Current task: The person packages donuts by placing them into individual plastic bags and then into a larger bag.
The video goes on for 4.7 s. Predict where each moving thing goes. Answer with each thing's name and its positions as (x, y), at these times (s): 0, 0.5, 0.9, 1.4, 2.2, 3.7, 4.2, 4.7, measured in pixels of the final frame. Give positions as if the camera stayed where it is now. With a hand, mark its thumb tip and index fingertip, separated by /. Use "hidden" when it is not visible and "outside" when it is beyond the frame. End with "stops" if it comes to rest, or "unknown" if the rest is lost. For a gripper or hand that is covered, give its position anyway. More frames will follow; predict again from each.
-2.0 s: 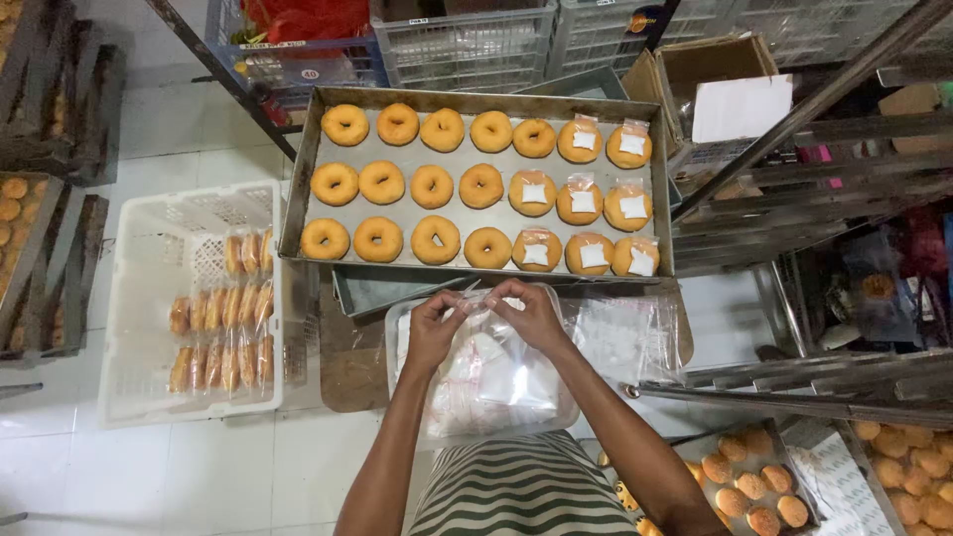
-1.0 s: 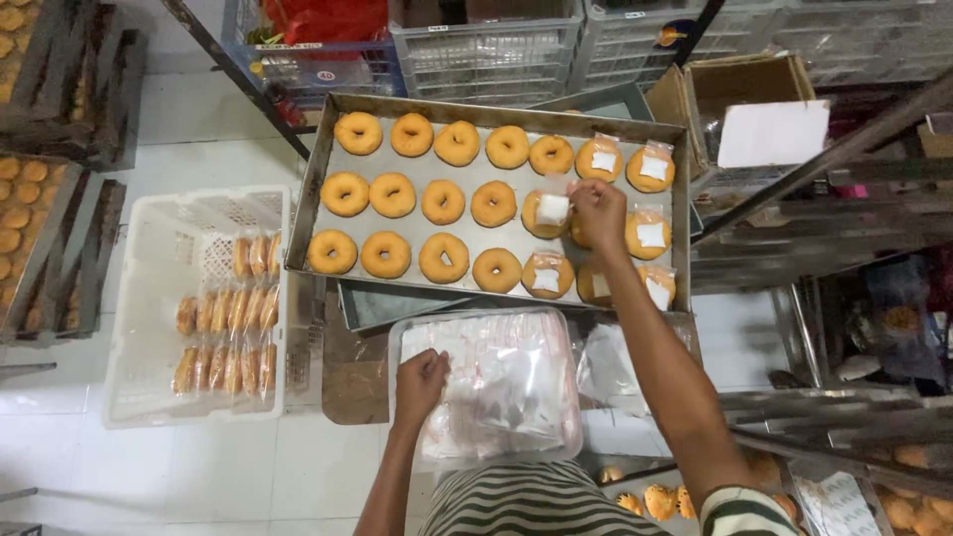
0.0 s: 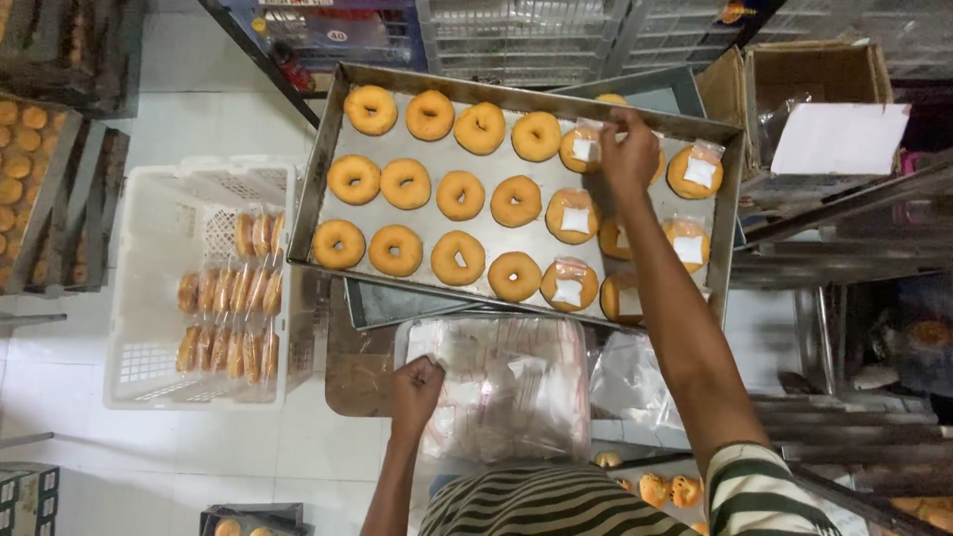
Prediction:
small white sugar sachet: hidden hidden hidden hidden (502, 358) (518, 327) (522, 288) (522, 289)
left hand: (439, 369)/(432, 389) (415, 371)/(385, 361) (397, 378)/(382, 366) (454, 391)/(453, 376) (490, 390)/(487, 390) (510, 339)/(508, 343) (512, 294)/(505, 271) (473, 357)/(472, 354)
right hand: (614, 128)/(612, 115) (483, 359)/(481, 354) (516, 408)/(498, 373) (510, 399)/(512, 394) (516, 377)/(517, 371) (536, 339)/(536, 339) (539, 290)/(532, 287) (532, 289)/(542, 262)

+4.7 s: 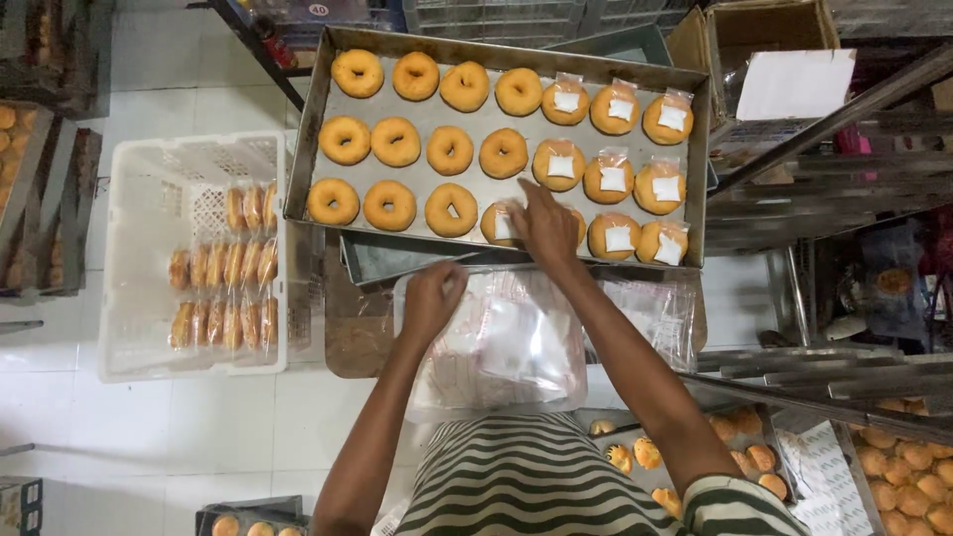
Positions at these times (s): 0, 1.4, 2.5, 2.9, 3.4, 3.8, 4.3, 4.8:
small white sugar sachet: hidden (474, 274) (497, 269) (503, 267) (512, 196) (499, 140) (491, 128) (505, 143)
left hand: (464, 277)/(463, 275) (464, 277)/(460, 279) (497, 269)/(489, 276) (497, 260)/(494, 268) (474, 244)/(459, 225) (439, 269)/(428, 254) (431, 278)/(426, 268) (461, 303)/(468, 285)
right hand: (515, 208)/(522, 183) (487, 275)/(490, 271) (510, 266)/(511, 268) (514, 263)/(515, 267) (524, 180)/(522, 174) (510, 118)/(508, 122) (503, 105)/(509, 95) (514, 216)/(503, 204)

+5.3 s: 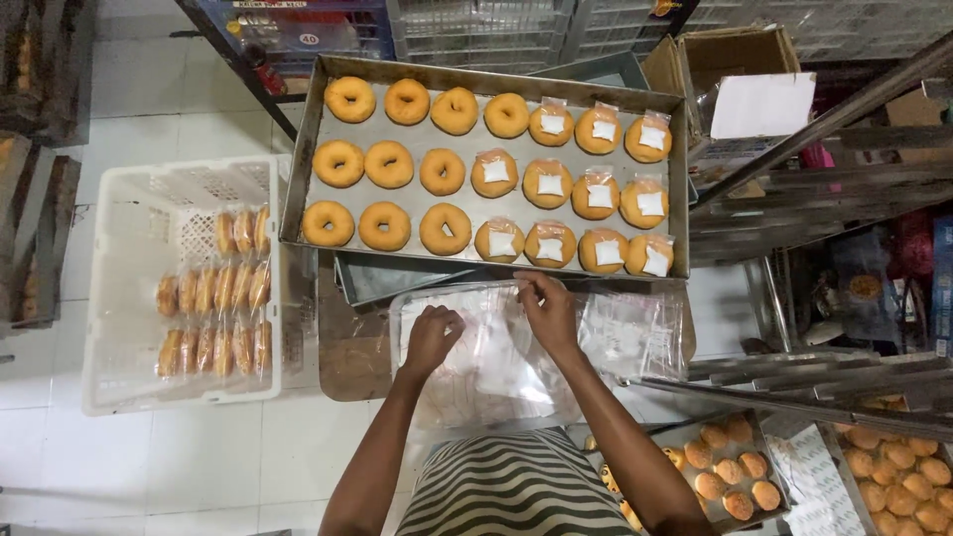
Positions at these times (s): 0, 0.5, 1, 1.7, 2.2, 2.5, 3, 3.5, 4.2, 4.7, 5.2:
small white sugar sachet: hidden (472, 299) (479, 298) (487, 300) (489, 301) (489, 301) (483, 297) (509, 161) (504, 91) (506, 107) (506, 107)
left hand: (464, 328)/(462, 329) (463, 303)/(465, 309) (478, 302)/(472, 298) (490, 301)/(483, 306) (483, 300)/(478, 306) (482, 298)/(475, 308) (479, 288)/(474, 292) (457, 289)/(444, 271) (449, 294)/(441, 280) (446, 311)/(453, 294) (457, 334)/(454, 325)
right hand: (524, 291)/(513, 277) (491, 300)/(486, 287) (490, 293)/(487, 292) (493, 297)/(495, 300) (501, 296)/(501, 297) (502, 296)/(502, 296) (497, 299)/(495, 298) (525, 153)/(524, 151) (518, 85)/(513, 84) (526, 97)/(516, 100) (523, 241)/(515, 234)

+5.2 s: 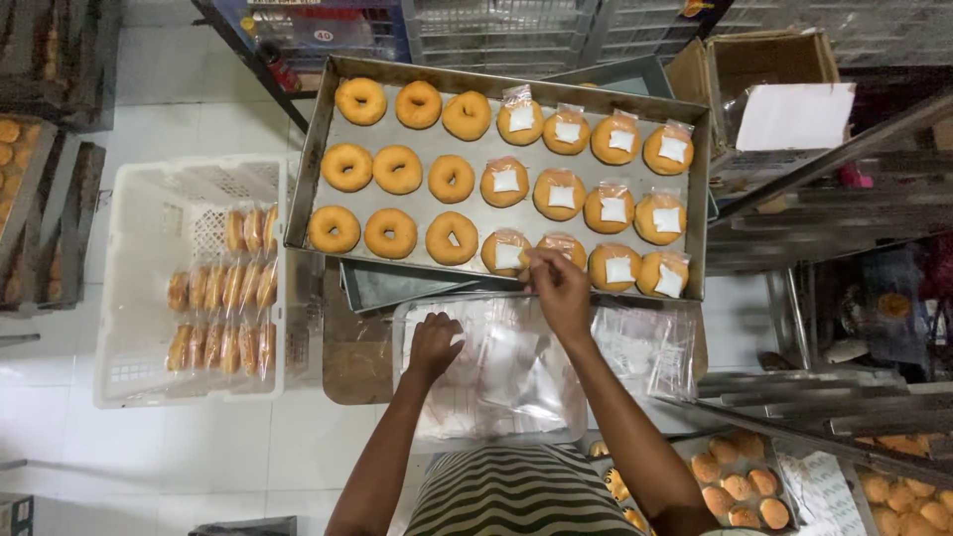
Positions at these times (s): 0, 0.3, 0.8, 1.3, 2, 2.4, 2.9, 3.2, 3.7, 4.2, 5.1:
small white sugar sachet: hidden hidden (477, 311) (479, 314) (478, 315) (480, 314) (484, 320) (482, 323) (467, 274) (448, 233) (461, 245)
left hand: (463, 343)/(460, 334) (460, 335)/(458, 331) (466, 315)/(472, 313) (468, 315)/(477, 313) (462, 311)/(470, 311) (478, 318)/(475, 313) (485, 324)/(479, 326) (476, 322)/(469, 330) (434, 304)/(421, 280) (409, 303)/(398, 285) (494, 347)/(486, 350)
right hand: (532, 260)/(524, 253) (530, 299)/(521, 291) (508, 306)/(523, 264) (491, 327)/(496, 285) (489, 312)/(490, 299) (490, 314)/(490, 318) (487, 320)/(488, 325) (490, 321)/(493, 328) (480, 262)/(473, 260) (458, 219)/(454, 214) (543, 342)/(535, 335)

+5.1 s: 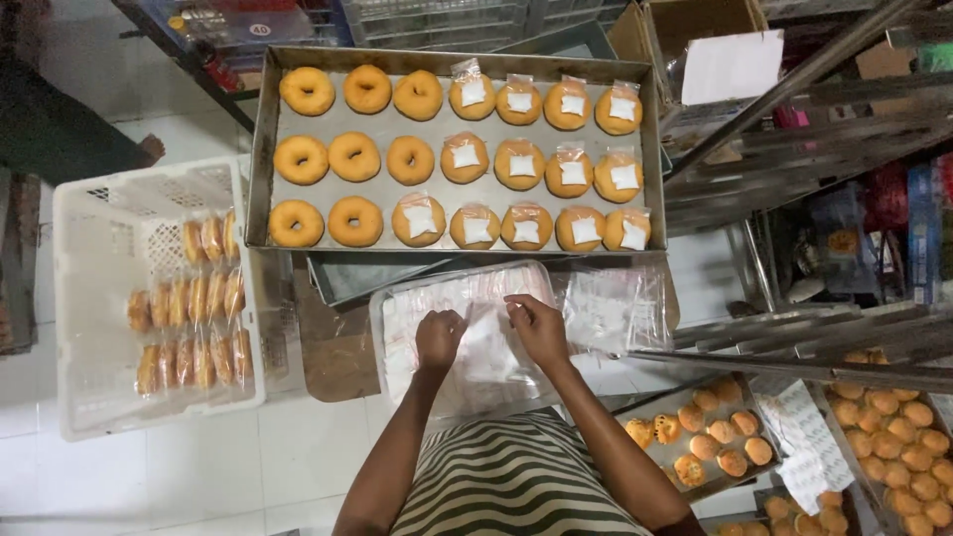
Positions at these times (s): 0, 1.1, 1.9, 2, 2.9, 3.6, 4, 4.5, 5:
donut topped with sugar sachet: (526, 228) (526, 228) (526, 228) (526, 228) (526, 228) (520, 230) (523, 231) (530, 211) (500, 289)
clear plastic donut bag: hidden (501, 358) (490, 336) (473, 315) (470, 301) (484, 354) (482, 350) (474, 348) (473, 351)
left hand: (468, 323)/(461, 327) (472, 343)/(477, 331) (416, 317)/(419, 325) (411, 316)/(438, 339) (467, 331)/(471, 305) (463, 336)/(464, 333) (460, 338)/(460, 335) (449, 334)/(449, 333) (446, 325)/(427, 307)
right hand: (513, 309)/(504, 304) (486, 317)/(479, 316) (492, 301)/(492, 293) (487, 309)/(485, 301) (477, 314)/(473, 310) (517, 219)/(526, 213) (523, 225)/(523, 209) (542, 204)/(531, 191) (516, 283)/(508, 273)

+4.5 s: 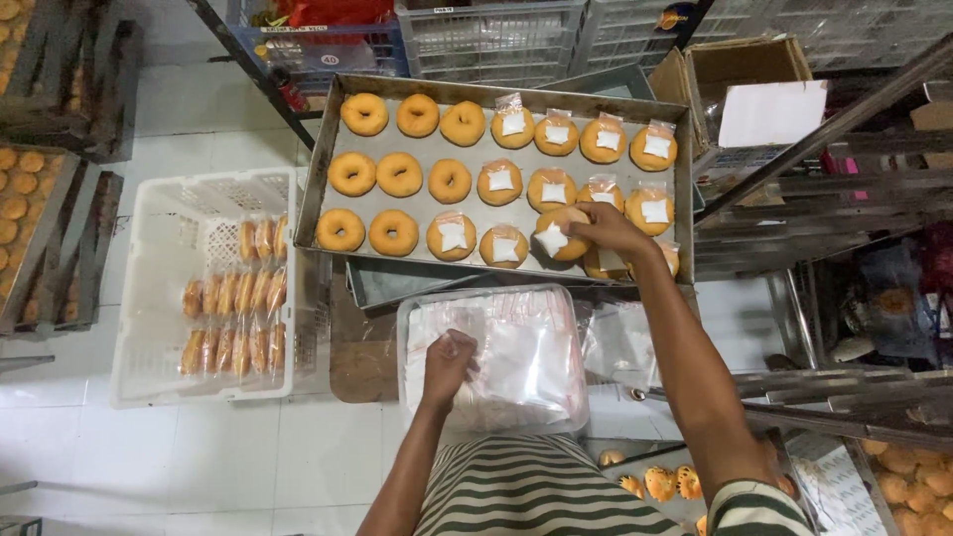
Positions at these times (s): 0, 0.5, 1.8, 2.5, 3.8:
donut topped with sugar sachet: (561, 235) (525, 305) (513, 356) (515, 349) (506, 344)
clear plastic donut bag: (494, 362) (493, 362) (508, 368) (511, 364) (505, 338)
left hand: (472, 345)/(472, 345) (470, 335)/(453, 315) (502, 343)/(508, 333) (506, 342)/(515, 331) (527, 356)/(529, 355)
right hand: (573, 229)/(564, 215) (541, 299)/(534, 289) (516, 355)/(515, 347) (516, 351)/(520, 335) (515, 377)/(512, 391)

